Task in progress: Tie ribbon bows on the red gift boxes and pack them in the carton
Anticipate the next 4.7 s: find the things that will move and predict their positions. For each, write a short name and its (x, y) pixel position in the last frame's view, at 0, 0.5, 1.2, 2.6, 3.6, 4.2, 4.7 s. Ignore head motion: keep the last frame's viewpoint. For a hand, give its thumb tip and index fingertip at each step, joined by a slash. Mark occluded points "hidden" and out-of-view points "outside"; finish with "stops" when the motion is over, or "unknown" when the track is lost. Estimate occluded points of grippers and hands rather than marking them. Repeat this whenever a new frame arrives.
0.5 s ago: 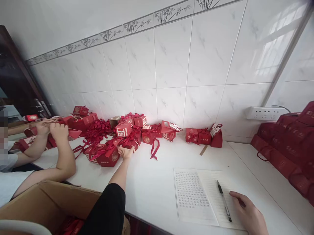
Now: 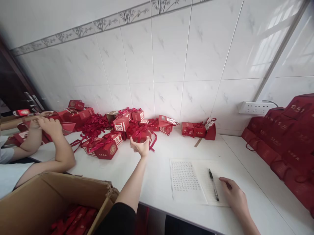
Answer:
red gift box with ribbon bow: (141, 135) (183, 194) (188, 196) (186, 191) (187, 193) stops
left hand: (146, 138)/(131, 137) (191, 220)/(165, 191) (182, 178)/(180, 183) (180, 178)/(177, 181) (174, 176)/(174, 176) (180, 183)/(177, 186) (177, 180)/(173, 191)
right hand: (223, 182)/(219, 180) (213, 196)/(207, 192) (198, 183)/(202, 196) (194, 200)/(189, 191) (187, 208)/(184, 205) (198, 213)/(191, 204) (195, 179)/(200, 194)

